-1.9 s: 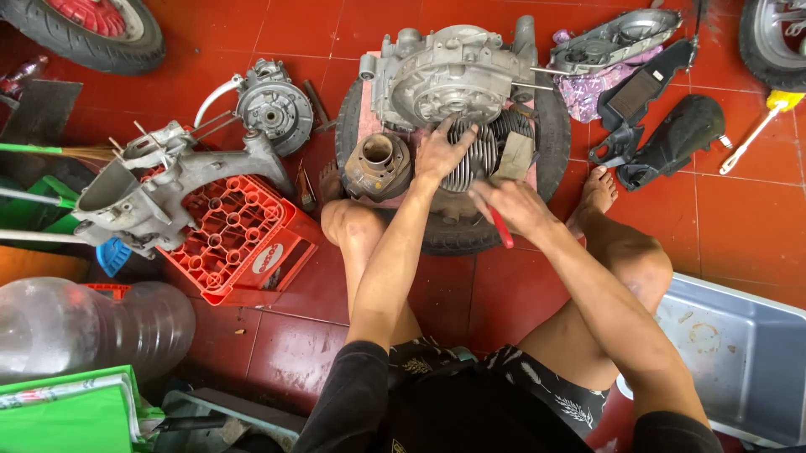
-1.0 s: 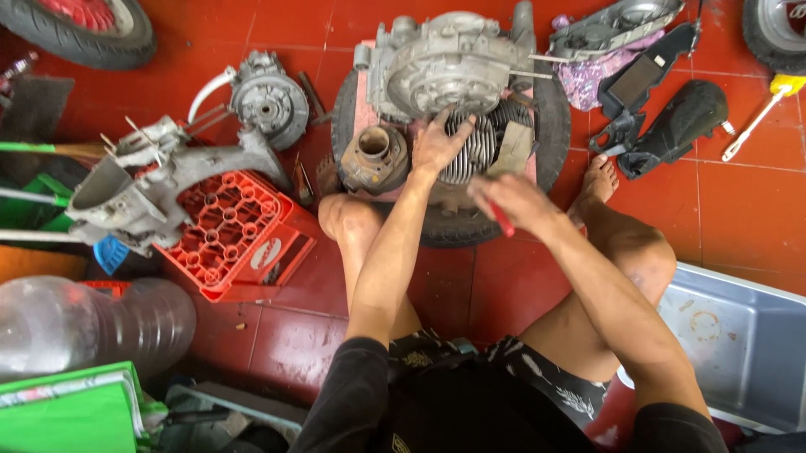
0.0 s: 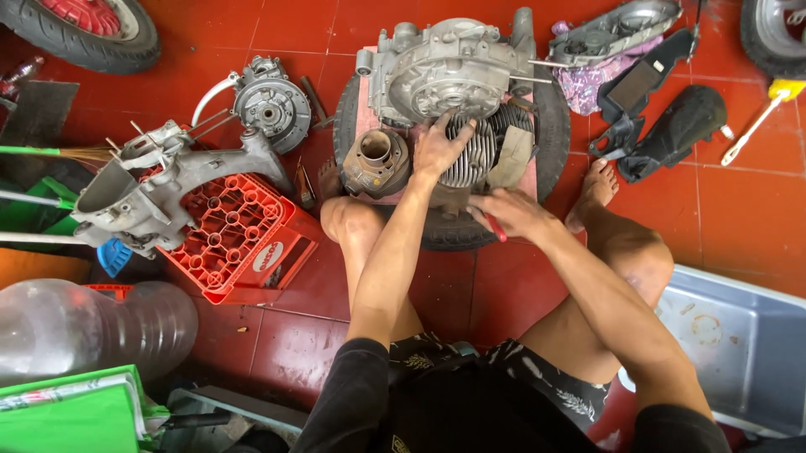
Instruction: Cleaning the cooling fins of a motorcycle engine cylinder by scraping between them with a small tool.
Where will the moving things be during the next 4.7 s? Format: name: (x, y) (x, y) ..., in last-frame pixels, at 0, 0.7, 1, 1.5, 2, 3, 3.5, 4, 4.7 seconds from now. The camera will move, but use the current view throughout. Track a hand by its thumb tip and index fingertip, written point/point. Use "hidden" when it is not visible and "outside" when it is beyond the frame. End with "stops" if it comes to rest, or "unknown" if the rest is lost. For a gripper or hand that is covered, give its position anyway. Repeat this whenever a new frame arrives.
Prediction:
finned metal cylinder head: (467, 152) (464, 163) (463, 169) stops
red-handled scraping tool: (495, 225) (537, 163) (539, 144) (525, 146) (523, 137) (522, 149) (537, 157) (527, 167) (533, 166)
left hand: (473, 126)/(456, 112) (481, 136)/(469, 122) (478, 151)/(476, 131) (470, 137)/(461, 128) (475, 142)/(469, 132) (469, 141)/(463, 134) (463, 138)/(449, 124) (460, 136)/(454, 122) (465, 141)/(455, 126)
right hand: (485, 223)/(475, 216) (497, 146)/(507, 145) (501, 144)/(506, 151) (487, 154)/(503, 167) (482, 150)/(486, 164) (486, 144)/(498, 155) (494, 157)/(491, 151) (481, 165)/(493, 178) (490, 163)/(495, 176)

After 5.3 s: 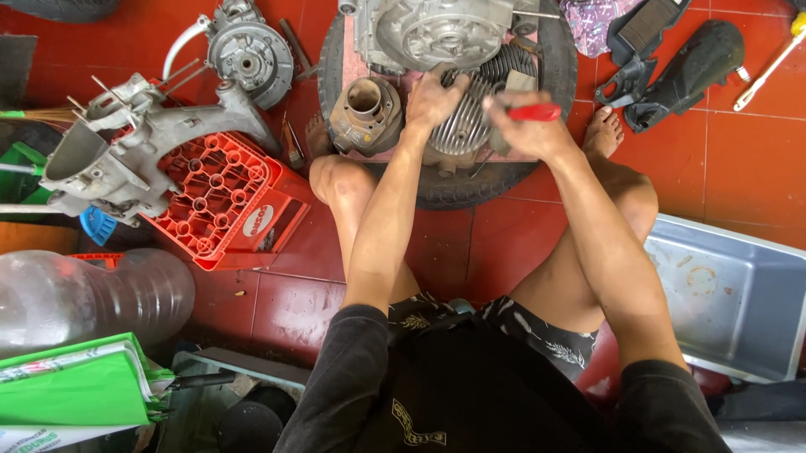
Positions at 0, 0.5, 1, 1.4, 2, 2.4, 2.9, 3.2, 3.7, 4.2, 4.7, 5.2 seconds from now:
finned metal cylinder head: (461, 118) (461, 117) (460, 119) (457, 117) (459, 120) (459, 119) (460, 119) (459, 119) (455, 114) (453, 101) stops
red-handled scraping tool: (531, 113) (530, 107) (525, 112) (518, 113) (538, 111) (523, 120) (520, 120) (506, 140) (509, 152) (523, 133) (518, 140) (536, 112)
left hand: (464, 81)/(447, 65) (462, 82)/(449, 65) (462, 82)/(449, 68) (461, 82)/(448, 66) (462, 85)/(448, 69) (462, 86)/(451, 69) (463, 84)/(449, 65) (462, 85)/(454, 68) (456, 81)/(448, 63) (445, 65)/(433, 54) stops
right hand: (489, 105)/(491, 116) (488, 104)/(493, 126) (487, 98)/(490, 119) (478, 116)/(486, 138) (492, 106)/(493, 120) (477, 123)/(484, 140) (477, 124)/(485, 146) (472, 129)/(490, 147) (473, 142)/(476, 134) (485, 117)/(485, 111) (486, 126)/(490, 117) (492, 98)/(501, 91)

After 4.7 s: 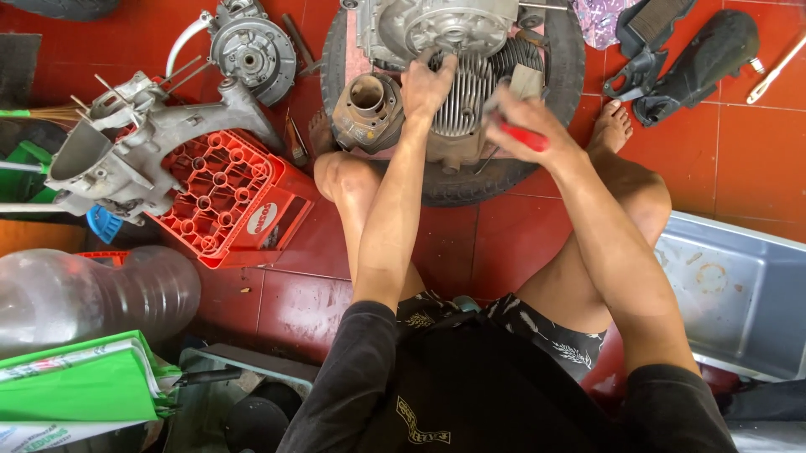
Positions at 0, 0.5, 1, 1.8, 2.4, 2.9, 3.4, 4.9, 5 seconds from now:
red-handled scraping tool: (521, 135) (539, 106) (535, 99) (529, 95) (516, 118) (506, 126) (529, 101) stops
right hand: (489, 121)/(492, 112) (494, 92)/(503, 85) (497, 92)/(504, 87) (488, 114)/(500, 113) (483, 111)/(496, 112) (484, 115)/(493, 103) (487, 109)/(495, 107) (491, 91)/(499, 89) (487, 97)/(498, 101)

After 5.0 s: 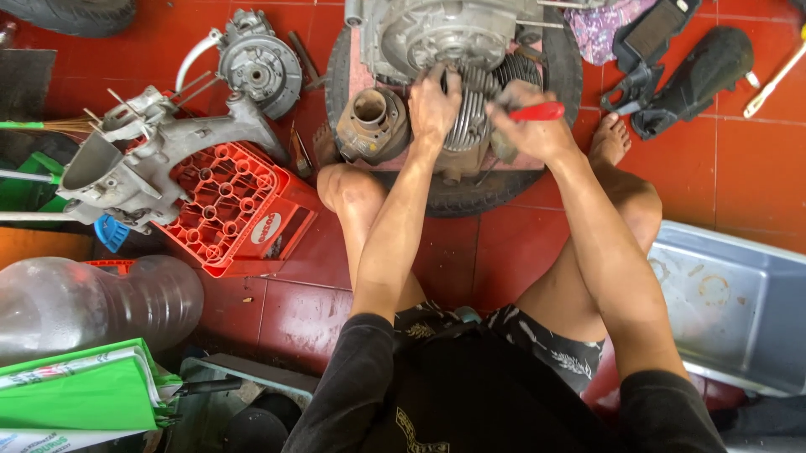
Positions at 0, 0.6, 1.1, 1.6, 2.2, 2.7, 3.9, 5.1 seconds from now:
red-handled scraping tool: (535, 113) (533, 106) (541, 111) (544, 103) (535, 107) (535, 106) (561, 96) (540, 101)
left hand: (451, 77)/(449, 59) (459, 71)/(448, 56) (455, 75)/(446, 59) (462, 69)/(440, 61) (487, 94)/(444, 62) (484, 98)/(450, 63) (485, 108)/(452, 64) (481, 105)/(454, 63)
right hand: (492, 110)/(503, 113) (486, 121)/(497, 124) (493, 101)/(505, 103) (497, 109)/(505, 109) (494, 119)/(505, 116) (493, 103)/(506, 108) (520, 84)/(528, 86) (498, 106)/(517, 120)

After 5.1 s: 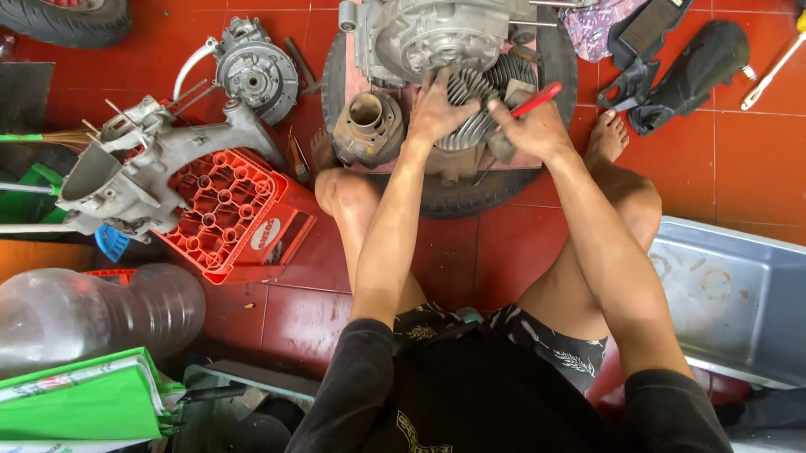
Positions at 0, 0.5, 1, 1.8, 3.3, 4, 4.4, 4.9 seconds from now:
red-handled scraping tool: (535, 101) (533, 102) (552, 103) (548, 95) (536, 92) (533, 89) (542, 61) (550, 101)
beige sandpaper sheet: (502, 142) (502, 142) (502, 142) (502, 142) (502, 142) (502, 142) (502, 142) (505, 104)
left hand: (477, 106)/(449, 65) (477, 109)/(449, 67) (473, 117)/(468, 71) (469, 118)/(459, 73) (466, 119)/(468, 78) (464, 119)/(468, 78) (474, 111)/(453, 81) (479, 114)/(460, 70)
right hand: (494, 107)/(513, 120) (503, 95)/(515, 98) (507, 102)/(522, 106) (505, 108)/(518, 105) (492, 104)/(508, 114) (506, 103)/(523, 119) (540, 82)/(554, 91) (523, 119)/(530, 118)

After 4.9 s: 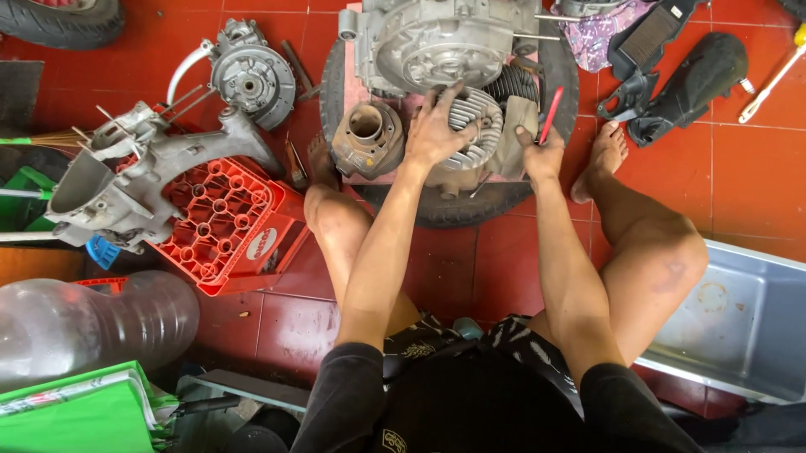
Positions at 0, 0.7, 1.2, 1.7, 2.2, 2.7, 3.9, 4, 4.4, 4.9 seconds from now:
finned metal cylinder head: (466, 127) (462, 134) (462, 135) (464, 144) (468, 147) (461, 147) (455, 143) (457, 143) (465, 146) (451, 147)
red-handled scraping tool: (550, 116) (496, 133) (521, 119) (494, 116) (478, 109) (490, 108) (497, 125) (497, 133) (497, 137) (484, 148)
beige sandpaper sheet: (513, 138) (495, 168) (480, 157) (485, 124) (463, 111) (464, 98) (490, 95) hidden hidden hidden
left hand: (479, 128)/(461, 82) (474, 136)/(469, 93) (466, 142)/(473, 96) (479, 151)/(479, 110) (482, 152)/(456, 101) (470, 160)/(467, 103) (436, 142)/(456, 101) (444, 141)/(459, 103) (448, 131)/(467, 103) (420, 150)/(446, 102)
right hand: (522, 132)/(529, 131) (510, 147)/(519, 134) (530, 142)/(511, 124) (499, 145)/(503, 118) (488, 137)/(499, 125) (494, 140)/(502, 122) (504, 142)/(506, 123) (509, 142)/(506, 126) (515, 148)/(504, 131) (496, 161)/(497, 145)

